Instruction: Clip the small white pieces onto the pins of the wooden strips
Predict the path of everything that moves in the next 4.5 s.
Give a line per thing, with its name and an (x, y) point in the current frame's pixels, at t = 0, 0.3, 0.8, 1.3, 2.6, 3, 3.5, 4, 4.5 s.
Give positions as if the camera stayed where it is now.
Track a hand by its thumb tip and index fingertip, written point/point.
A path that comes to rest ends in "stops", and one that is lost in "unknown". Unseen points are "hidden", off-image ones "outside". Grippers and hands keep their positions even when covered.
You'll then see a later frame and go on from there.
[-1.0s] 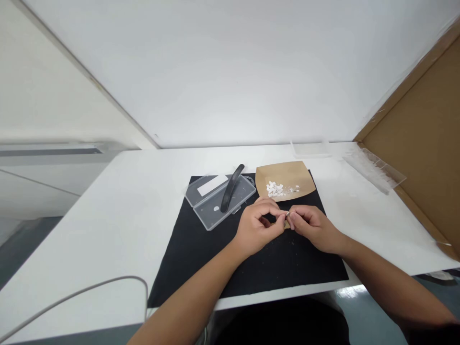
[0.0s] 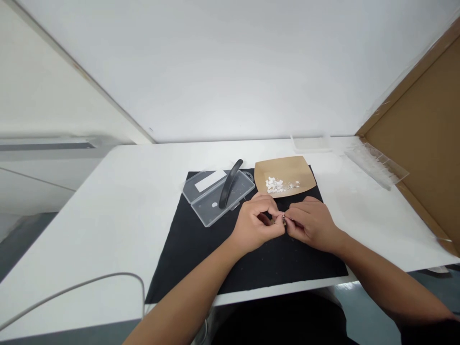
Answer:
small metal nail stand: (285, 219) (283, 219) (287, 213) (287, 212) (287, 219) (283, 221) (290, 202) (304, 189) (309, 218)
left hand: (282, 217)/(277, 223) (285, 216)/(275, 222) (287, 214)/(285, 217) (289, 214)/(287, 214) (283, 219)/(283, 222) (278, 214)/(278, 218) (265, 196)/(264, 200) (266, 190)/(271, 186) (291, 238)/(286, 216)
right hand: (287, 216)/(294, 227) (286, 217)/(288, 224) (290, 212)/(289, 222) (289, 212)/(289, 222) (290, 218)/(291, 229) (288, 222)/(287, 234) (294, 203)/(287, 204) (304, 189)/(301, 187) (309, 217)/(311, 218)

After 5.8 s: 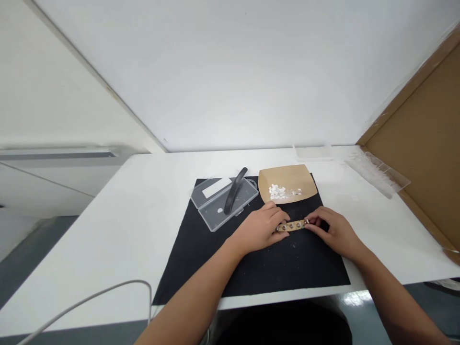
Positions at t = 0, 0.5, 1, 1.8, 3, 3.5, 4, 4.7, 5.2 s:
clear plastic strip of nail tips: hidden hidden hidden hidden hidden hidden (376, 161) (376, 164) (352, 161)
left hand: (290, 235)/(289, 223) (283, 226)/(287, 224) (256, 201)/(259, 204) (234, 186)/(226, 181) (235, 189)/(229, 186) (234, 187)/(228, 184) (238, 188)/(232, 185) (238, 188)/(232, 185) (250, 189)/(250, 179)
right hand: (308, 224)/(306, 221) (307, 228)/(304, 222) (307, 230)/(303, 225) (305, 232)/(303, 228) (376, 161)/(382, 157) (366, 170)/(371, 167) (386, 162)/(390, 158) (387, 169)/(382, 168) (350, 162)/(350, 162)

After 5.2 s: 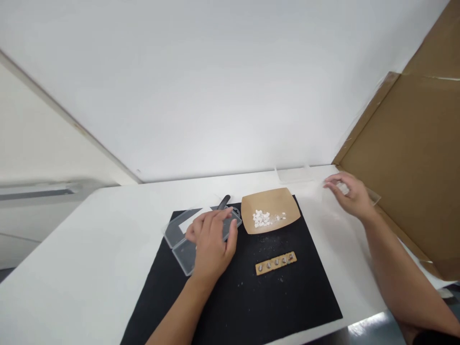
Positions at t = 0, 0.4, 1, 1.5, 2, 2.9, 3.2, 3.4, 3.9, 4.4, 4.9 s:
clear plastic strip of nail tips: (329, 184) (281, 239) (280, 243) (276, 238) (276, 238) (275, 239) (275, 239) (275, 238) (275, 238) (275, 237) (278, 234)
left hand: (233, 222)/(232, 211) (259, 249)/(270, 239) (261, 250)/(265, 242) (265, 250)/(266, 243) (268, 251)/(265, 247) (266, 253)/(267, 251) (263, 246)/(264, 243) (264, 249)/(266, 245) (262, 246)/(264, 242) (256, 238)/(256, 235) (241, 226)/(242, 228)
right hand: (328, 185)/(327, 184) (285, 236)/(281, 233) (284, 245)/(282, 239) (283, 237)/(285, 235) (283, 235)/(283, 235) (283, 236)/(283, 235) (282, 238)/(283, 236) (283, 236)/(283, 236) stops

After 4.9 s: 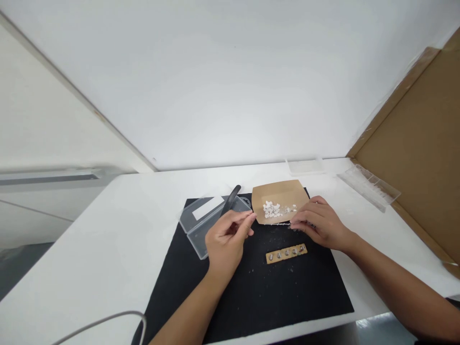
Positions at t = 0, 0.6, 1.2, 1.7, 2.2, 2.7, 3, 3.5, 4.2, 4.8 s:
clear plastic strip of nail tips: (289, 224) (307, 199) (352, 178) (368, 177) (377, 173) (371, 177) (367, 177) hidden hidden hidden
clear nail tip: (255, 215) (256, 212) (267, 223) hidden hidden hidden hidden hidden hidden hidden
left hand: (252, 214)/(253, 216) (249, 214)/(255, 215) (263, 223)/(269, 227) (265, 229)/(265, 240) (266, 229)/(266, 239) (267, 230)/(266, 241) (268, 230)/(269, 238) (270, 233)/(274, 231) (261, 231)/(255, 234) (279, 239)/(276, 243)
right hand: (293, 224)/(294, 224) (310, 201)/(312, 202) (346, 174)/(347, 174) (369, 183)/(370, 179) (383, 176)/(383, 169) (378, 180)/(380, 167) (370, 183)/(371, 178) (366, 174)/(364, 167) (357, 179)/(357, 171) (286, 251)/(284, 238)

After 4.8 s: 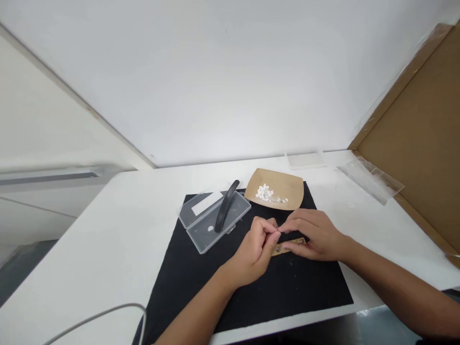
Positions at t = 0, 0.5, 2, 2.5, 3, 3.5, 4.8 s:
brown paper tray: (275, 189) (275, 189) (275, 189) (274, 189) (276, 195) (276, 201) (276, 201)
black curved nail file: (226, 204) (226, 204) (226, 204) (226, 204) (226, 204) (228, 197) (265, 198)
clear nail tip: (280, 231) (283, 232) (290, 208) (290, 206) (290, 206) (295, 200) (285, 191)
left hand: (277, 233)/(274, 237) (288, 239)/(284, 240) (247, 208)/(247, 204) (255, 209)/(258, 200) (262, 214)/(265, 216) (232, 202)/(221, 195) (264, 204)/(268, 199)
right hand: (284, 245)/(282, 232) (285, 236)/(283, 237) (294, 212)/(296, 211) (294, 209)/(290, 208) (294, 207)/(292, 207) (297, 201)/(299, 204) (288, 191)/(291, 196)

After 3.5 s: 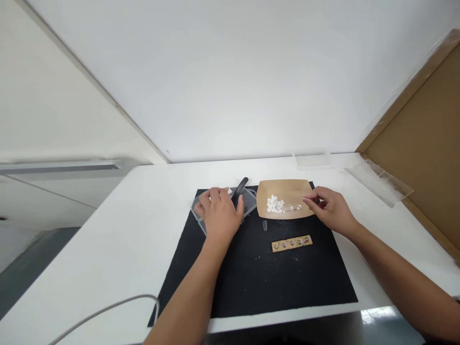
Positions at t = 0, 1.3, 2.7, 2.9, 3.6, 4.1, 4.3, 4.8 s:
black curved nail file: (238, 192) (275, 193) (276, 194) (274, 195) (277, 193) (277, 193) (275, 193) (281, 194)
clear nail tip: (303, 198) (294, 188) (284, 197) (283, 196) (289, 188) (285, 194) (288, 190) (291, 193)
left hand: (242, 197)/(232, 190) (274, 199)/(277, 195) (276, 201)/(281, 197) stops
right hand: (305, 199)/(306, 203) (297, 188)/(299, 193) (288, 193)/(291, 199) (288, 192)/(291, 200) (291, 190)/(294, 197) (288, 193)/(291, 200) (291, 190)/(294, 196) (294, 193)/(296, 197)

